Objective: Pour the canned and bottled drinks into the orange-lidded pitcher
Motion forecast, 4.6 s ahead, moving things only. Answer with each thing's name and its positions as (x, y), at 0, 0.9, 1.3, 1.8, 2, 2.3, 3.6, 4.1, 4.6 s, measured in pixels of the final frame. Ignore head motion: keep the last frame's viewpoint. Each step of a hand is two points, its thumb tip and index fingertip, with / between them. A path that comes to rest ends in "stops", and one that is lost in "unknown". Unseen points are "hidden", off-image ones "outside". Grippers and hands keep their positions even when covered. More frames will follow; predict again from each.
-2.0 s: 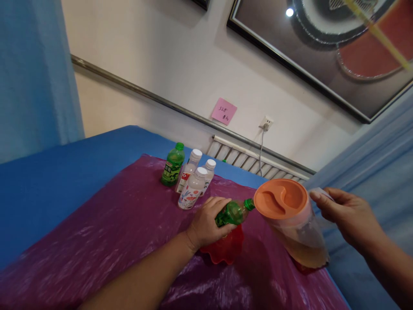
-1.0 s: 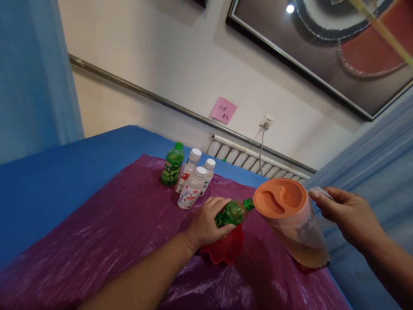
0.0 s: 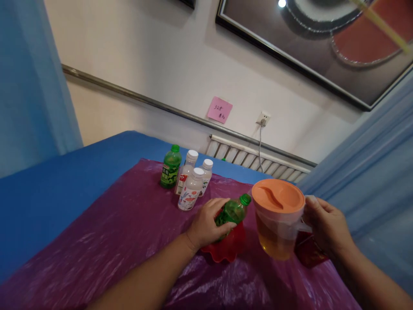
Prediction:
clear pitcher with orange lid: (278, 219) (288, 229) stops
green plastic tea bottle: (232, 214) (226, 208) (229, 207) (230, 199) (230, 194) (241, 186) (266, 176) (273, 180) (274, 182)
left hand: (233, 225)/(233, 201) (227, 208)/(220, 191) (227, 206)/(220, 190) (230, 200)/(220, 184) (230, 194)/(220, 179) (243, 183)/(231, 169) (269, 179)/(261, 171) (274, 181)/(270, 173) (274, 185)/(272, 175)
right hand: (305, 198)/(305, 209) (321, 230)/(319, 247) (320, 237)/(313, 238) (264, 304)/(256, 288) (255, 304)/(251, 290) (241, 301)/(241, 283) unknown

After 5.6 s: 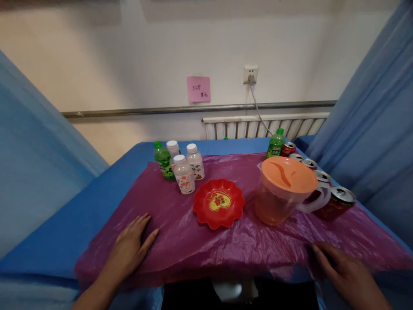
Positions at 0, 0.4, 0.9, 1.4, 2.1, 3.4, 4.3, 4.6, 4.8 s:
clear pitcher with orange lid: (283, 190) (283, 190) (283, 190) (283, 190) (283, 190) (274, 192) (254, 181) (251, 179) (250, 181)
green plastic tea bottle: (165, 161) (165, 161) (165, 161) (162, 165) (138, 167) (212, 185) (214, 188) stops
left hand: (156, 231)/(152, 218) (169, 193)/(160, 182) (185, 178)/(171, 170) (160, 164)/(154, 154) (145, 167)/(131, 163) (214, 189)/(207, 171) (214, 194)/(209, 176) stops
right hand: (313, 253)/(309, 250) (263, 244)/(260, 247) (255, 238)/(256, 246) unknown

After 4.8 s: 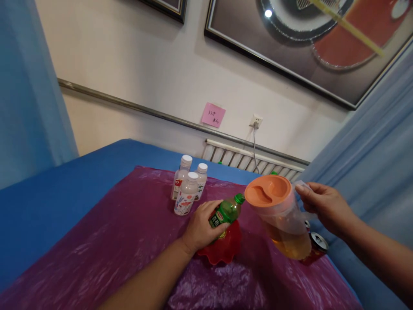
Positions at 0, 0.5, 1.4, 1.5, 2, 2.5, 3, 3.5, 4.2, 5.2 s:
right hand: (295, 185)/(303, 199) (292, 183)/(307, 198) (292, 183)/(309, 196) (292, 182)/(309, 196) (292, 182)/(310, 195) (291, 182)/(311, 196) (293, 183)/(310, 196) stops

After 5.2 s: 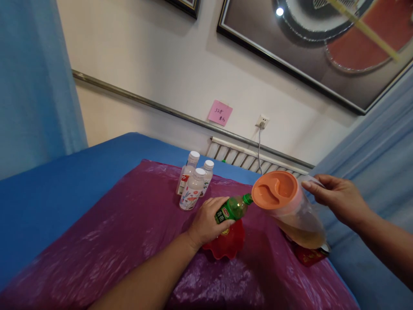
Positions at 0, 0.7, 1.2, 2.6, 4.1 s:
right hand: (299, 182)/(314, 195) (299, 182)/(312, 194) (299, 182)/(309, 192) (298, 181)/(306, 190) (300, 185)/(312, 200)

